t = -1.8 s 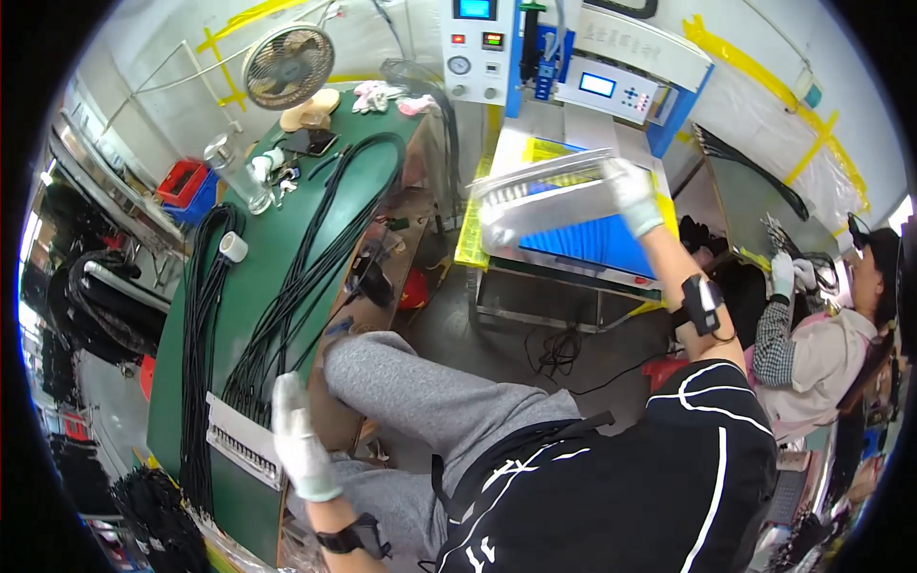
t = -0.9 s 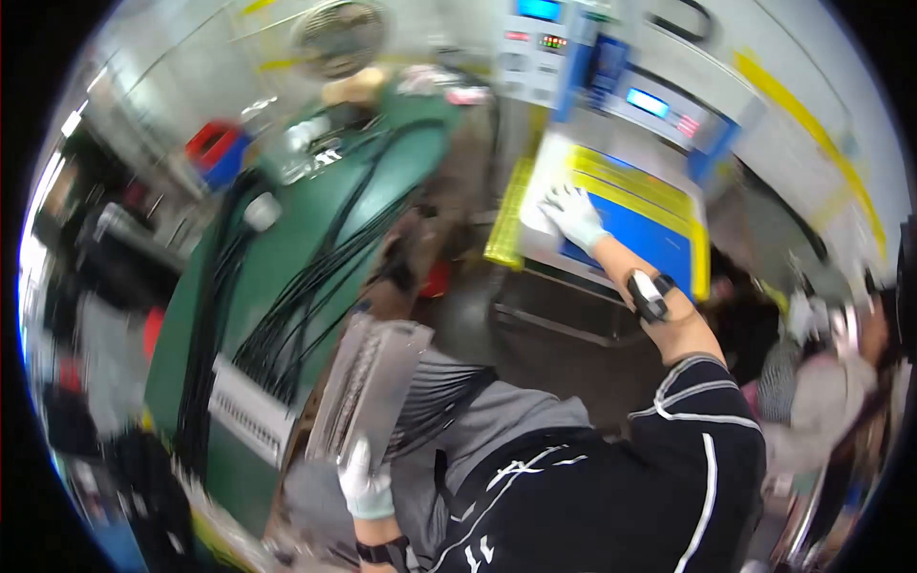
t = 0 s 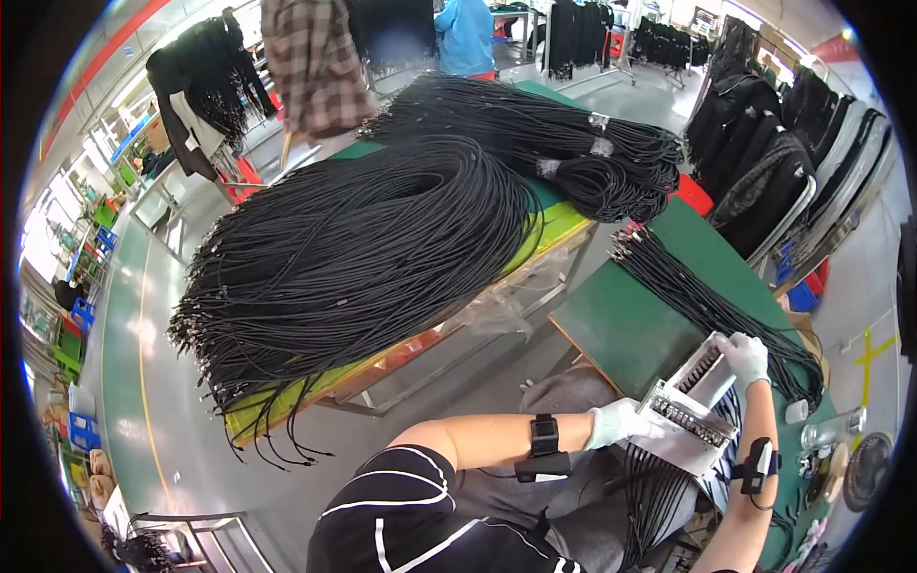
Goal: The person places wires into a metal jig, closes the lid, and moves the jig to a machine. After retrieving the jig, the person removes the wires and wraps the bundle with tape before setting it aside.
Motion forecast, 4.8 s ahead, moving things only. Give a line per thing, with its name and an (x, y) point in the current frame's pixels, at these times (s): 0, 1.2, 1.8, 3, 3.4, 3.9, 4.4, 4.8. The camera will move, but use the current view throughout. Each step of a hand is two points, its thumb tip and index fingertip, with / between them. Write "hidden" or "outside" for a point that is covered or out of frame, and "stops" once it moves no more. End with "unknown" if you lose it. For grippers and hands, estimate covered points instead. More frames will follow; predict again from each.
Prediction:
hinged metal cable jig: (683, 427) (694, 385) (681, 357) (673, 338) (676, 335) (678, 348) (688, 392) (689, 402)
metal jig loaded with black cables: (708, 370) hidden outside outside outside outside outside hidden
bundle of black cables: (656, 501) (655, 475) (632, 478) (621, 467) (622, 466) (627, 474) (644, 487) (659, 480)
left hand: (660, 434)/(667, 425) (678, 370)/(682, 369) (661, 339)/(668, 340) (651, 321)/(661, 322) (632, 331)/(667, 322) (646, 333)/(668, 318) (662, 388)/(671, 356) (651, 407)/(651, 357)

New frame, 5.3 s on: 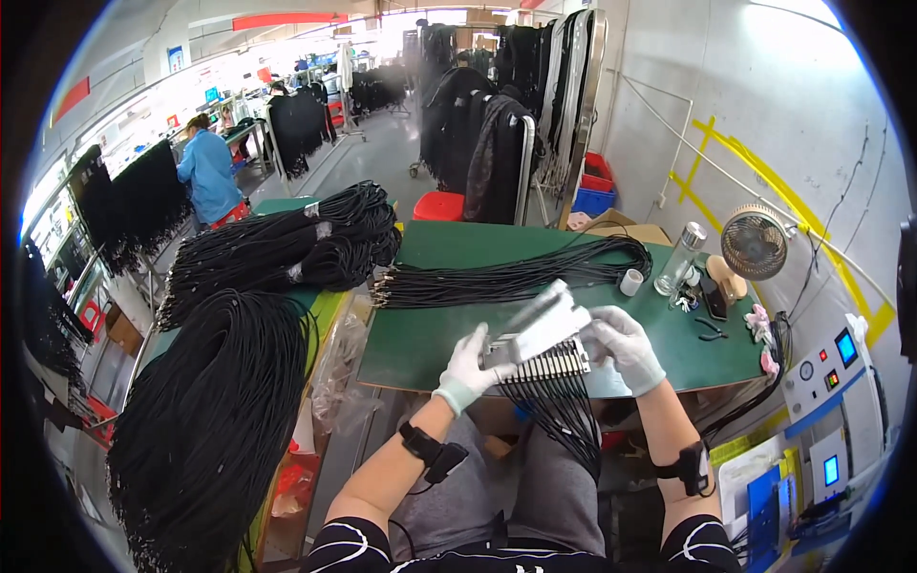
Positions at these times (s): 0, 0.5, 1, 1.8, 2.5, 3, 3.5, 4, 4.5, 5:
hinged metal cable jig: (539, 341) (496, 362) (490, 363) (497, 364) (501, 358) (501, 358) (501, 358) (495, 358) (492, 383) (486, 386)
bundle of black cables: (567, 415) (566, 422) (554, 412) (551, 410) (559, 430) (512, 381) (512, 283) hidden hidden hidden
left hand: (508, 366)/(482, 326) (415, 365)/(394, 330) (496, 392)/(485, 339) (489, 395)/(482, 340) (535, 446)/(551, 394) (373, 300)/(398, 309) (396, 270)/(409, 297) (425, 356)/(415, 348) (334, 371)/(326, 358) (227, 324)/(218, 348)
right hand: (592, 329)/(582, 327) (606, 425)/(599, 417) (549, 408)/(530, 406) (543, 413)/(527, 418) (565, 450)/(548, 454) (635, 415)/(639, 402) (600, 262)/(597, 243) (551, 387)/(548, 348) (557, 367)/(558, 334) (564, 353)/(563, 332)

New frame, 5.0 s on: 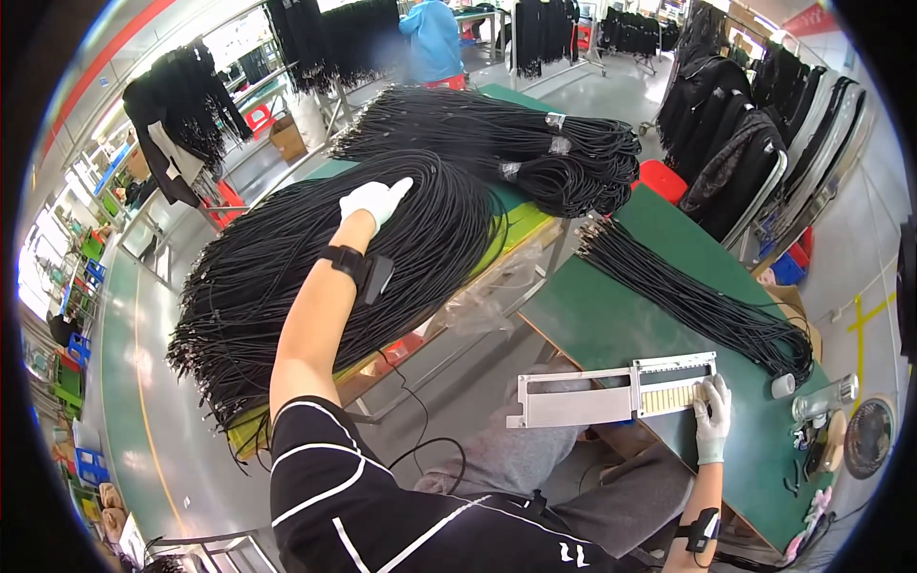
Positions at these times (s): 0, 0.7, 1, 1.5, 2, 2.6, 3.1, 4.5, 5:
bundle of black cables: hidden (393, 184) (395, 183) (394, 182) (395, 181) (350, 186) (385, 264) (425, 289) (424, 334)
left hand: (410, 183)/(386, 199) (400, 168)/(404, 173) (396, 171)/(401, 173) (401, 177)/(400, 175) (408, 179)/(401, 174) (345, 161)/(355, 171) (425, 310)/(417, 305) (213, 222)/(218, 209) (161, 209)/(164, 190)
right hand: (696, 404)/(708, 384) (700, 403)/(708, 384) (701, 404)/(708, 385) (702, 403)/(708, 385) (700, 402)/(707, 386) (728, 380)/(735, 365) (403, 293)/(397, 291) (702, 297)/(679, 284) (688, 333)/(670, 298)

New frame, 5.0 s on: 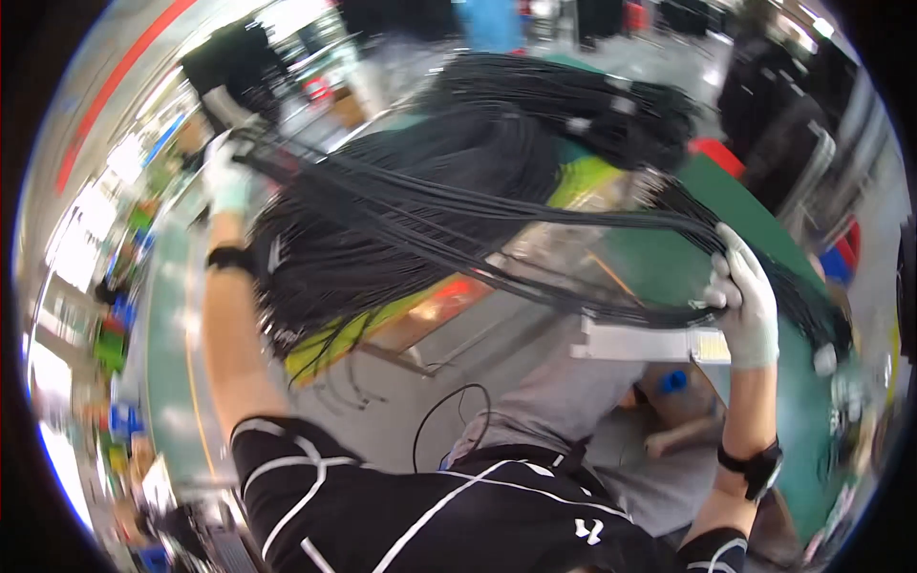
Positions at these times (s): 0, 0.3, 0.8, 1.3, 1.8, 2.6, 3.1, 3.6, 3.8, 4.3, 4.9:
hinged metal cable jig: (671, 341) (671, 341) (671, 341) (671, 341) (673, 344) (677, 350) (685, 347) stops
bundle of black cables: (502, 244) (701, 301) (770, 409) (782, 422) (776, 415) (783, 399) (784, 391) (785, 386) (785, 389) stops
left hand: (237, 150)/(241, 134) (410, 160)/(431, 150) (730, 332)/(732, 337) (718, 329)/(736, 312) (654, 332)/(679, 303) (681, 322)/(689, 296) (693, 316)/(689, 307) (696, 332)/(694, 324) (687, 316)/(683, 309) (683, 309)/(683, 305) (689, 358)/(702, 342)
right hand: (736, 254)/(719, 227) (823, 359)/(824, 343) (830, 455)/(847, 453) (746, 370)/(762, 351) (746, 369)/(759, 355) (725, 353)/(732, 342) (724, 347)/(728, 340) (710, 342)/(717, 329) (719, 349)/(723, 340) (720, 355)/(721, 355) (718, 355)/(724, 353)

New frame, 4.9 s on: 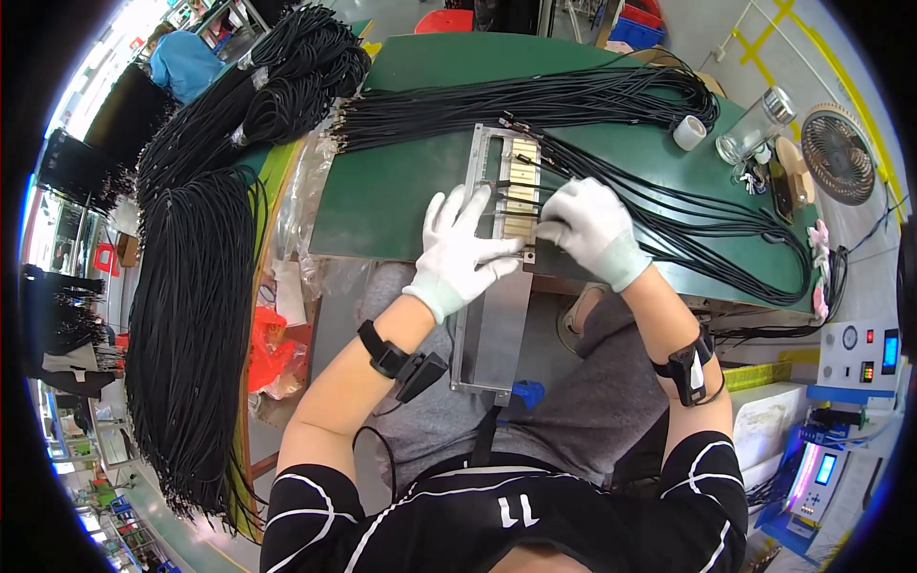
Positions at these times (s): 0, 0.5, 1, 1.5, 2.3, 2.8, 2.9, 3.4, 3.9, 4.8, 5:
left hand: (508, 266)/(512, 238) (478, 233)/(466, 228) (462, 219)/(460, 217) (509, 251)/(511, 232) (481, 228)/(472, 227) (486, 229)/(478, 234) (484, 228)/(477, 235) (457, 212)/(454, 213) (463, 212)/(464, 207) (494, 228)/(486, 212) (478, 219)/(464, 210)
right hand: (544, 234)/(551, 227) (534, 236)/(537, 227) (546, 232)/(550, 225) (548, 216)/(554, 205) (526, 236)/(530, 221) (512, 246)/(514, 228) (505, 238)/(509, 221) (531, 239)/(530, 226) (547, 222)/(551, 219) (552, 193)/(556, 190) (547, 219)/(552, 211)

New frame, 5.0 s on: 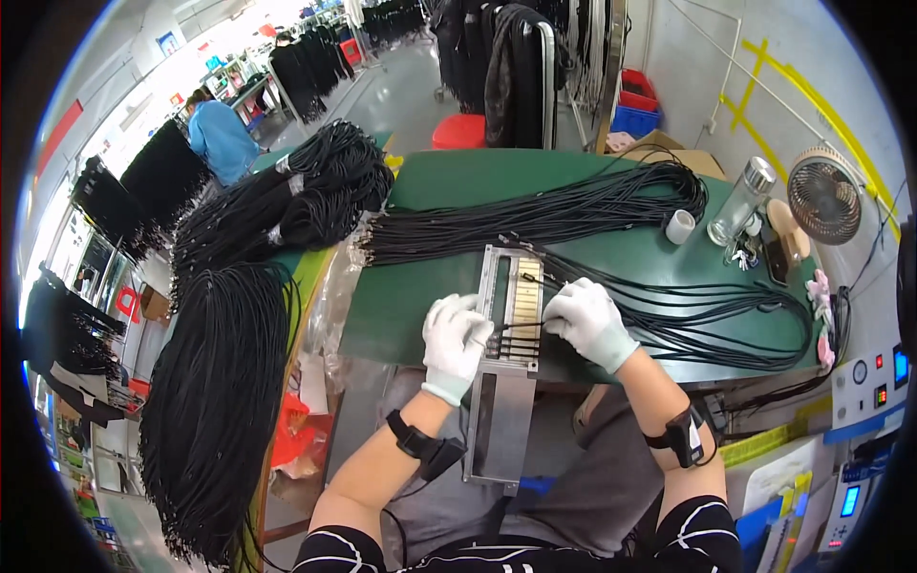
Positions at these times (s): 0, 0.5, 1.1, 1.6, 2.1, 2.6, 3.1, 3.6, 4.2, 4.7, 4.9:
left hand: (489, 327)/(477, 319) (474, 321)/(469, 320) (471, 313)/(472, 310) (522, 340)/(521, 319) (498, 314)/(487, 311) (497, 319)/(484, 319) (476, 305)/(477, 300) (496, 313)/(498, 304) (521, 323)/(517, 304) (495, 309)/(489, 308) (476, 303)/(472, 302)
right hand: (550, 325)/(554, 317) (546, 332)/(551, 326) (555, 321)/(558, 320) (554, 318)/(558, 313) (554, 314)/(555, 303) (543, 330)/(546, 319) (551, 314)/(553, 309) (543, 317)/(546, 310) (560, 295)/(562, 287) (545, 314)/(548, 300) (547, 313)/(552, 305)

